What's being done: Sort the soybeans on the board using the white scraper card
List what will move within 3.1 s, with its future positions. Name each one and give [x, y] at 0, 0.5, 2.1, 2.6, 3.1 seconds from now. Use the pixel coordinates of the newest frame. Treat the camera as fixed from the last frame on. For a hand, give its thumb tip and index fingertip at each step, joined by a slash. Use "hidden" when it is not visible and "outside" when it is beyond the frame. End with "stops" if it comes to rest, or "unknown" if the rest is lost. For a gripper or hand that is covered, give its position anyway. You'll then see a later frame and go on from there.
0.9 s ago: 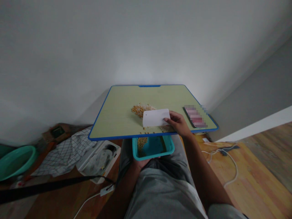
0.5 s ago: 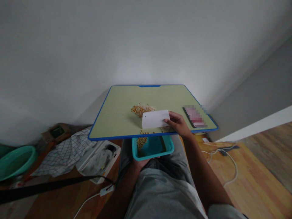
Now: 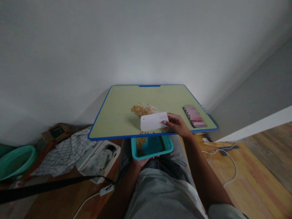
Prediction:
white scraper card: [154, 121] [154, 123] [177, 121] [176, 123] [154, 120]
right hand: [162, 123]/[159, 117] [162, 124]/[159, 118] [185, 122]/[185, 117] [185, 124]/[184, 119] [161, 122]/[160, 118]

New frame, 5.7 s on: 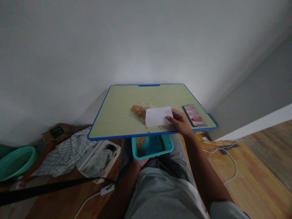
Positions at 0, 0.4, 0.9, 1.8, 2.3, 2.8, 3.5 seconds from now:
white scraper card: [159, 116] [159, 117] [158, 120] [160, 116] [163, 121] [158, 128] [167, 126]
right hand: [166, 118]/[164, 112] [166, 118]/[164, 113] [165, 120]/[163, 115] [167, 118]/[165, 112] [163, 130]/[171, 113] [160, 135]/[159, 127] [168, 132]/[168, 125]

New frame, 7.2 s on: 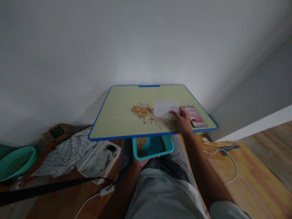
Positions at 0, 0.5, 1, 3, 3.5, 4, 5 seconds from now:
right hand: [171, 111]/[172, 109] [171, 111]/[171, 109] [171, 112]/[171, 109] [168, 113]/[168, 109] [168, 112]/[168, 109] [167, 113]/[166, 111] [167, 114]/[166, 111]

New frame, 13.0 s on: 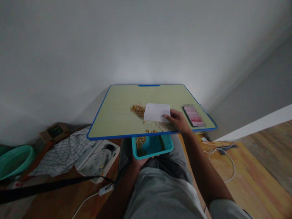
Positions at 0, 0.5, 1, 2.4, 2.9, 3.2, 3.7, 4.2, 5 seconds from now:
white scraper card: [157, 113] [157, 113] [157, 114] [179, 122] [178, 125] [176, 124] [171, 125] [170, 125] [165, 124]
right hand: [164, 116]/[162, 114] [163, 117]/[161, 115] [163, 117]/[161, 115] [184, 125]/[186, 122] [184, 128]/[185, 123] [181, 127]/[182, 124] [177, 129]/[177, 125] [175, 128]/[175, 125] [171, 128]/[170, 126]

